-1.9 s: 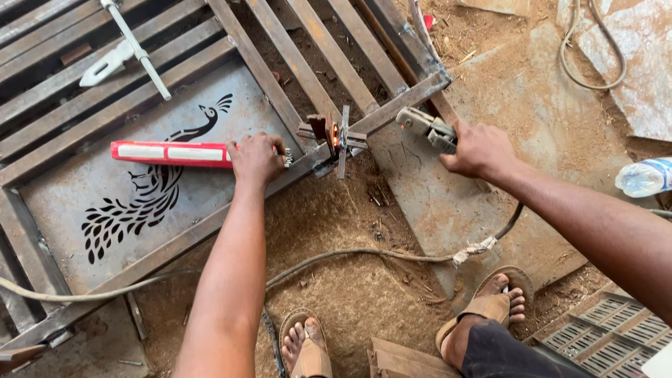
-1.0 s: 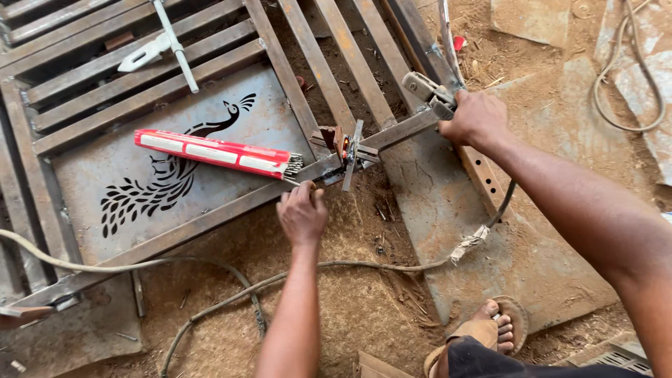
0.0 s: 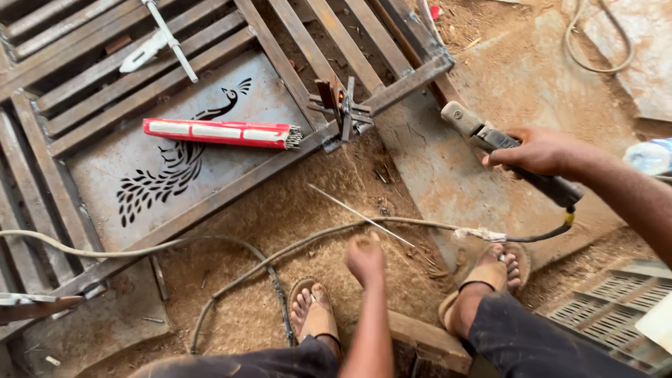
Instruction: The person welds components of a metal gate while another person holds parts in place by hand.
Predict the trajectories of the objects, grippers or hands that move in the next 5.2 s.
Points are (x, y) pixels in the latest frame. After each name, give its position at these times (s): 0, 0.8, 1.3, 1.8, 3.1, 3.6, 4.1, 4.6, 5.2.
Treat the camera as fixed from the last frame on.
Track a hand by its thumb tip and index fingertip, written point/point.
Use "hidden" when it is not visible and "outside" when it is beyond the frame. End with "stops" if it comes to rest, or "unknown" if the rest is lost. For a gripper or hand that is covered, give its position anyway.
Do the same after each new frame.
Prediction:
welding electrode holder with cable: (502, 147) (467, 182) (471, 171) (482, 157) (425, 282) (416, 286) (415, 293) (444, 290) (426, 294)
thin grey welding rod: (362, 216) (378, 200) (359, 190) (343, 149) (383, 173) (375, 177) (375, 176) (411, 173) (386, 182)
left hand: (373, 239)/(368, 246) (378, 205)/(380, 199) (354, 199)/(357, 188) (335, 165)/(342, 158) (363, 318)/(347, 281) (369, 303)/(386, 299) (368, 314)/(378, 301) (402, 340)/(393, 299) (392, 318)/(387, 292)
right hand: (486, 165)/(496, 160) (477, 193)/(457, 192) (474, 196)/(463, 176) (477, 184)/(478, 150) (369, 302)/(408, 271) (371, 306)/(405, 274) (369, 312)/(400, 280) (414, 299)/(423, 279) (382, 318)/(412, 285)

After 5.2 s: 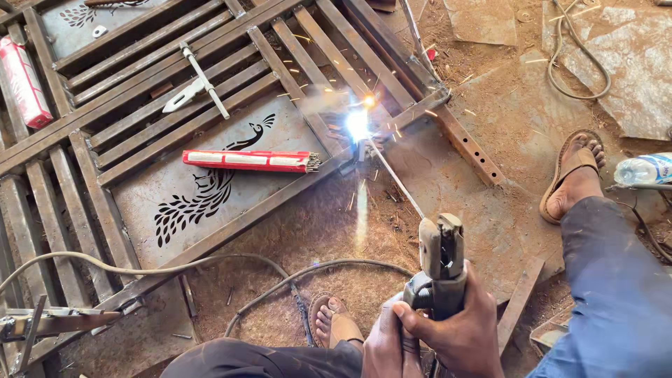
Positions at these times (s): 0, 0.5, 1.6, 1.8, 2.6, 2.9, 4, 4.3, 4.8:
welding electrode holder with cable: (443, 286) (443, 284) (445, 282) (451, 286) (448, 284) (450, 284) (436, 275) (428, 264) (432, 222)
thin grey welding rod: (397, 180) (399, 178) (405, 179) (403, 171) (401, 181) (402, 180) (393, 177) (392, 174) (387, 143)
left hand: (411, 312)/(405, 290) (412, 315)/(406, 294) (408, 313)/(405, 291) (412, 314)/(405, 293) (416, 322)/(407, 297) (418, 324)/(408, 297) (401, 306)/(403, 286) (394, 291)/(397, 275) (400, 255)/(397, 253)
right hand: (401, 309)/(428, 277) (402, 307)/(428, 280) (402, 307)/(426, 282) (408, 310)/(430, 286) (407, 310)/(433, 279) (408, 312)/(436, 279) (395, 298)/(416, 273) (389, 281)/(409, 259) (398, 245)/(411, 214)

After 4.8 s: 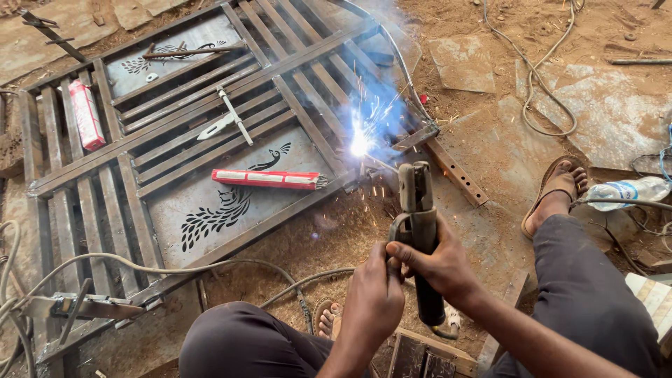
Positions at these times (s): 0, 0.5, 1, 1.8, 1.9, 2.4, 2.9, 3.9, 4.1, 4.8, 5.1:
welding electrode holder with cable: (421, 231) (429, 220) (424, 218) (420, 216) stops
thin grey welding rod: (382, 164) (395, 154) (387, 152) (384, 153) stops
left hand: (393, 259)/(392, 259) (402, 240)/(395, 244) (397, 242)/(394, 249) (396, 239)/(392, 247) stops
right hand: (392, 251)/(404, 227) (399, 230)/(411, 213) (394, 230)/(409, 217) (391, 230)/(406, 215) (391, 229)/(406, 215) (392, 229)/(406, 215) (392, 229)/(406, 215) (389, 228)/(403, 214) stops

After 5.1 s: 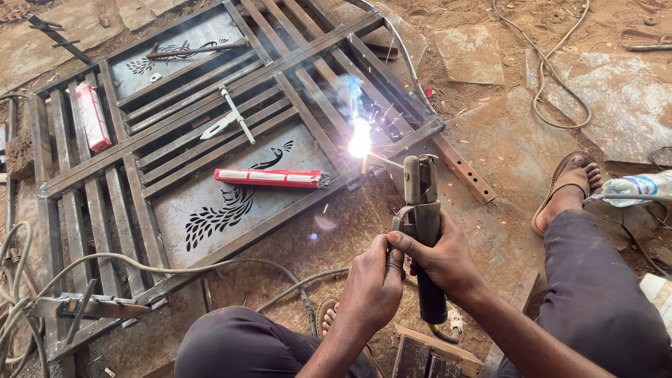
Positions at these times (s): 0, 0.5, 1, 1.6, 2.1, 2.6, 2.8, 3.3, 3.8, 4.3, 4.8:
welding electrode holder with cable: (424, 226) (425, 226) (453, 274) (441, 278) (437, 278) (433, 279) (433, 278) (433, 277) (435, 277) (437, 274) (443, 265)
thin grey welding rod: (385, 161) (386, 162) (396, 198) (390, 209) (390, 213) (388, 217) (387, 215) (388, 215) (388, 213) (388, 211) (399, 204)
left hand: (398, 248)/(396, 255) (400, 249)/(396, 255) (385, 307)/(379, 273) (275, 258)/(275, 244) (286, 267)/(287, 253) (291, 270)/(290, 256) stops
right hand: (394, 238)/(406, 222) (395, 238)/(408, 221) (450, 297)/(453, 263) (442, 291)/(445, 265) (437, 293)/(437, 265) (433, 291)/(435, 266) (434, 291)/(432, 265) (432, 293)/(428, 261) (431, 295)/(425, 263) (430, 294)/(432, 269) (431, 292)/(434, 272)

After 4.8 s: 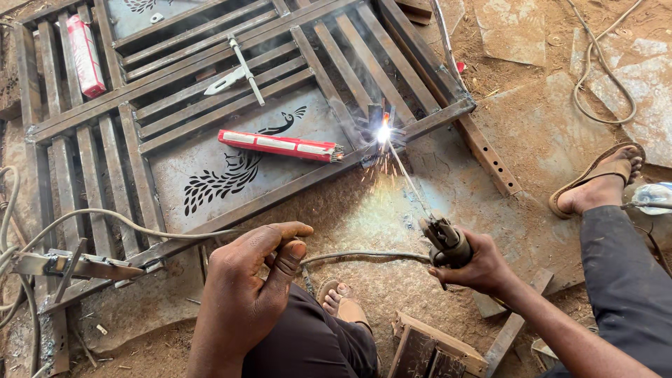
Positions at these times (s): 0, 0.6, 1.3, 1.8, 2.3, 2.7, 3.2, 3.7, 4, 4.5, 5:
welding electrode holder with cable: (449, 246) (452, 241) (447, 241) (447, 235) (447, 230) (453, 226) (443, 269) (444, 253) stops
thin grey welding rod: (410, 180) (412, 176) (407, 170) (406, 162) (407, 156) (417, 153) (386, 208) (399, 191) stops
right hand: (433, 272)/(439, 252) (436, 270)/(441, 248) (428, 267)/(436, 246) (421, 258)/(431, 242) (417, 252)/(427, 236) (427, 240)/(435, 229) (442, 280)/(440, 260) (442, 263)/(448, 245) (438, 259)/(445, 243) (440, 256)/(450, 243) (436, 261)/(444, 238)

